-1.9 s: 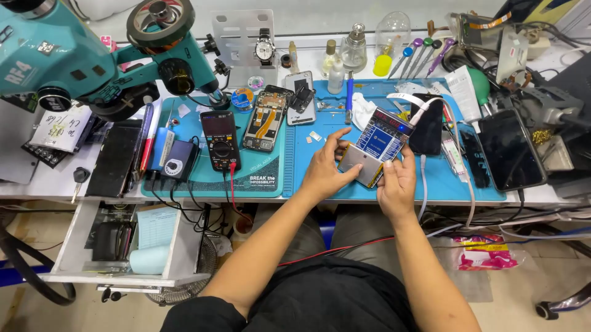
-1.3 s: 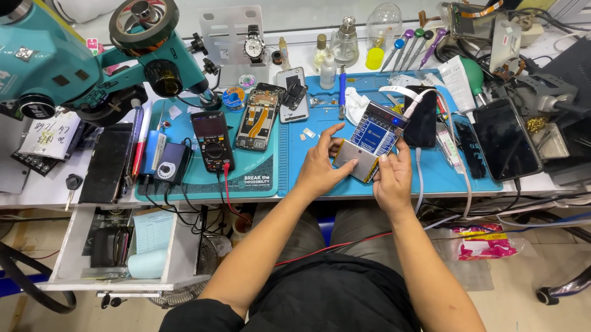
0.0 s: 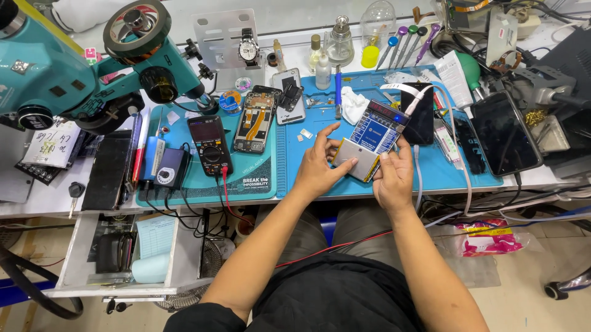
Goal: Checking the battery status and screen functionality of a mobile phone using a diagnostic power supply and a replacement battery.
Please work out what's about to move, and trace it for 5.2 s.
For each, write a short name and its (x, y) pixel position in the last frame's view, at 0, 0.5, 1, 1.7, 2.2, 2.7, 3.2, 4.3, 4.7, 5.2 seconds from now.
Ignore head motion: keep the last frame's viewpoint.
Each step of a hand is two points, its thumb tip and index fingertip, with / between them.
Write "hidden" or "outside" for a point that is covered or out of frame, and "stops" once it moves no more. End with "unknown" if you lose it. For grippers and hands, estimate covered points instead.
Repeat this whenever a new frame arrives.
left hand: (352, 162)/(337, 125) (351, 162)/(337, 124) (350, 162)/(335, 124) (349, 161)/(336, 125) (344, 174)/(335, 133) (355, 168)/(342, 129) (349, 162)/(337, 125) stops
right hand: (385, 152)/(394, 131) (385, 152)/(392, 132) (383, 152)/(390, 133) (384, 155)/(391, 136) (383, 159)/(396, 137) (393, 159)/(402, 143) (391, 156)/(398, 137) stops

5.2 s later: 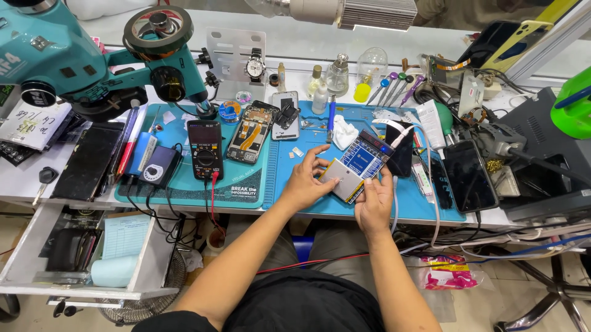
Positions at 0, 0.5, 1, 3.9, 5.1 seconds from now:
left hand: (334, 181)/(326, 146) (334, 183)/(327, 147) (335, 181)/(328, 146) (396, 323)/outside (336, 179)/(332, 145)

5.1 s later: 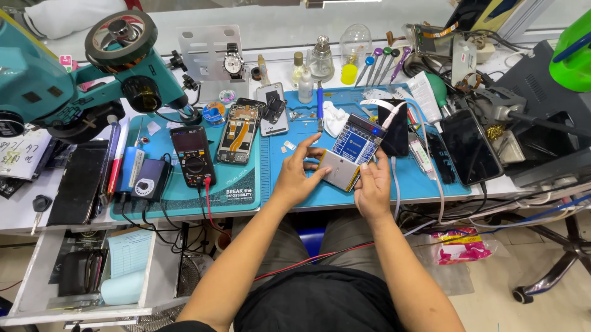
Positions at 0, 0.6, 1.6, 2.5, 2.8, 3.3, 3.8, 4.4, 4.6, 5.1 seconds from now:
left hand: (328, 170)/(319, 135) (327, 168)/(322, 136) (328, 167)/(330, 147) (329, 173)/(332, 151) stops

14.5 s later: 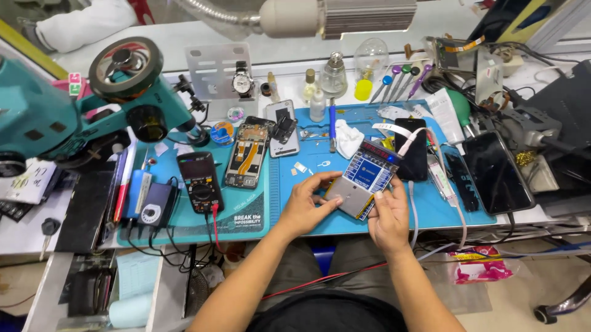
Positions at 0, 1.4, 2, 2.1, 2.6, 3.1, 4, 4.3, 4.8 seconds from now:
left hand: (341, 201)/(340, 174) (337, 194)/(336, 163) (336, 198)/(331, 162) (339, 199)/(332, 161) (340, 199)/(336, 165) (341, 198)/(336, 166) (343, 201)/(342, 166) stops

